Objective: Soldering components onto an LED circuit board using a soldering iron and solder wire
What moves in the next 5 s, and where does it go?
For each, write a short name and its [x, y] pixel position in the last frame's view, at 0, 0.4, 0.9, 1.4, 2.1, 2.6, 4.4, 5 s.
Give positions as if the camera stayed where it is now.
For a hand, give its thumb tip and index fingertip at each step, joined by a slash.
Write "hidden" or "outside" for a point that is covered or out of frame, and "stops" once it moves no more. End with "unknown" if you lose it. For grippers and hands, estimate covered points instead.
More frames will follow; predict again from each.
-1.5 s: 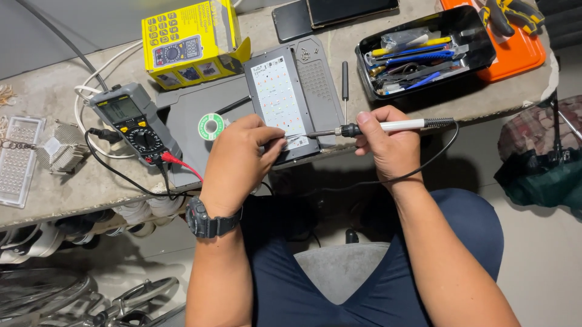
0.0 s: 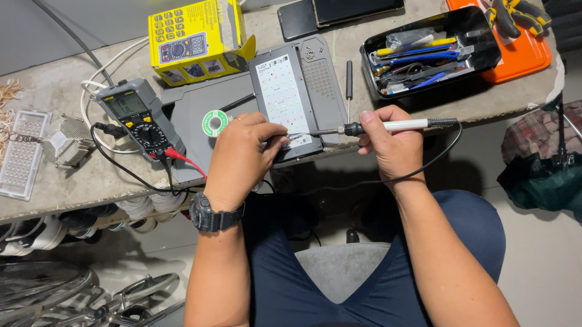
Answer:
white-handled soldering iron: [382, 126] [383, 126] [385, 125] [386, 127] [384, 127] [384, 128] [515, 102] [530, 107]
dark metal tweezers: [277, 139] [277, 139] [251, 135] [238, 141] [237, 134] [236, 139] [242, 143] [242, 143]
left hand: [284, 138]/[286, 135] [284, 139]/[284, 131] [259, 134]/[256, 124] [252, 133]/[246, 123] [247, 129]/[240, 121] [246, 137]/[238, 128] outside/[578, 326] [416, 77]/[415, 77]
right hand: [364, 111]/[367, 122] [364, 111]/[368, 121] [368, 110]/[370, 120] [367, 111]/[370, 120] [366, 112]/[369, 121] [366, 112]/[368, 121] [522, 84]/[502, 95] [547, 80]/[528, 94]

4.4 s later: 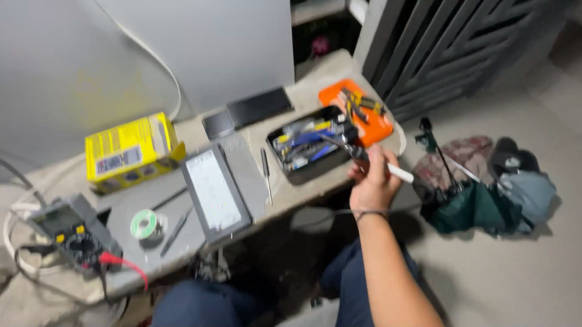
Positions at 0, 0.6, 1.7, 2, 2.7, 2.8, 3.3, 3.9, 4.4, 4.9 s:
white-handled soldering iron: [375, 162] [387, 163] [399, 160] [396, 161] [391, 161] [392, 161] [391, 160] [392, 161] [391, 162] [386, 164]
blue-handled hand tool: [311, 138] [311, 138] [311, 138] [311, 138] [326, 150] [323, 151] [327, 150] [324, 139] [320, 138] [320, 143]
left hand: [403, 296]/[379, 296] [310, 155]/[310, 155] [320, 132]/[321, 126] [282, 135]/[285, 137] [300, 162]/[314, 156] [299, 155]/[313, 147] [308, 160]/[309, 126] [300, 146]/[307, 131] [300, 152]/[298, 147] [294, 160]/[290, 162]
right hand: [373, 150]/[367, 158] [388, 145]/[383, 155] [402, 144]/[396, 153] [398, 144]/[393, 153] [395, 145]/[390, 154] [396, 145]/[390, 154] [395, 144]/[390, 153] [396, 146]/[390, 155] [393, 146]/[388, 154] [389, 148]/[383, 157]

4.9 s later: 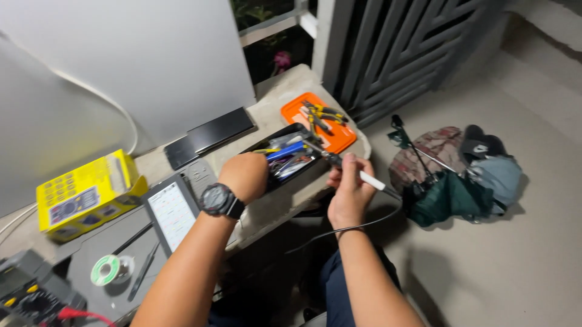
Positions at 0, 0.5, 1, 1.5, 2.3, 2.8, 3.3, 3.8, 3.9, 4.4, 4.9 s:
white-handled soldering iron: [351, 170] [350, 171] [348, 169] [323, 179] [311, 183] [320, 177] [251, 236] [255, 226] [256, 225] [282, 210] [280, 212]
silver craft knife: hidden hidden hidden [270, 174] [265, 184] [278, 171] [168, 249] [157, 273] [150, 273] [140, 244] [144, 261]
clear plastic knife cap: hidden hidden hidden [238, 186] [224, 184] [217, 183] stops
left hand: [262, 174]/[258, 177] [261, 178]/[256, 176] [259, 180]/[251, 175] [237, 191]/[237, 182] [209, 190]/[207, 188] [229, 219]/[234, 212] [169, 243]/[185, 237] [153, 270]/[163, 257] [127, 267]/[159, 250] [138, 240]/[156, 234] [145, 260]/[142, 254]
right hand: [351, 155]/[347, 163] [350, 155]/[344, 163] [350, 155]/[343, 162] [310, 172]/[309, 157] [288, 173]/[299, 176] [305, 168]/[314, 168] [233, 232]/[230, 230] [231, 229]/[241, 208] [234, 228]/[243, 209] [272, 207]/[271, 208] [266, 207]/[270, 211]

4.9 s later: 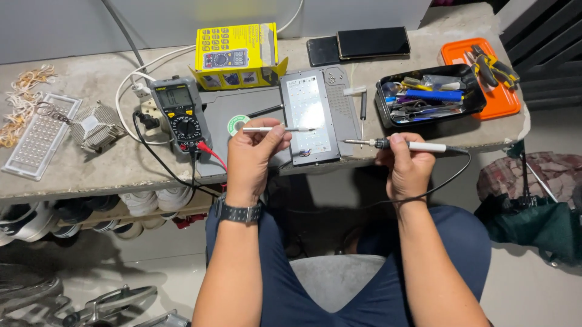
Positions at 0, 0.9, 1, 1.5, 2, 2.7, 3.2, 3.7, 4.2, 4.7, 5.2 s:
white-handled soldering iron: [406, 145] [399, 146] [399, 145] [396, 145] [396, 145] [395, 143] [395, 144] [393, 143] stops
silver craft knife: [278, 129] [288, 141] [290, 139] [291, 139] [292, 139] [294, 139] [294, 142] stops
left hand: [282, 128]/[277, 123] [287, 144]/[289, 134] [287, 142]/[292, 136] [287, 140]/[294, 140] [288, 141]/[295, 140] [289, 141]/[296, 140] [293, 143]/[298, 137] [294, 145]/[297, 141] stops
right hand: [394, 135]/[394, 141] [386, 130]/[385, 142] [386, 131]/[385, 143] [383, 131]/[383, 142] [382, 131]/[383, 142] [381, 130]/[381, 141] [381, 131]/[381, 141] [380, 130]/[380, 140] stops

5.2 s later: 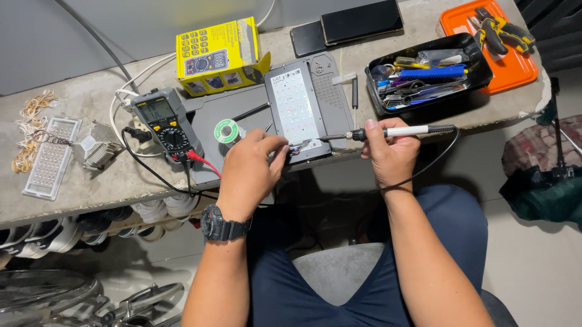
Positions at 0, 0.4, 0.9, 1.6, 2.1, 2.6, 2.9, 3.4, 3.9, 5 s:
white-handled soldering iron: [386, 133] [385, 133] [387, 129] [388, 135] [376, 135] [372, 132] [377, 133] [376, 129] [387, 138] [381, 140]
silver craft knife: [283, 148] [282, 148] [271, 138] [268, 148] [260, 155] [261, 140] [268, 135] [267, 141] [274, 145] [284, 157]
left hand: [284, 149]/[286, 146] [284, 149]/[286, 148] [272, 141]/[274, 136] [268, 151]/[269, 146] [263, 149]/[264, 145] [262, 142]/[257, 137] [266, 140]/[262, 134] [271, 141]/[273, 137] [273, 146]/[274, 142] [284, 158]/[286, 154]

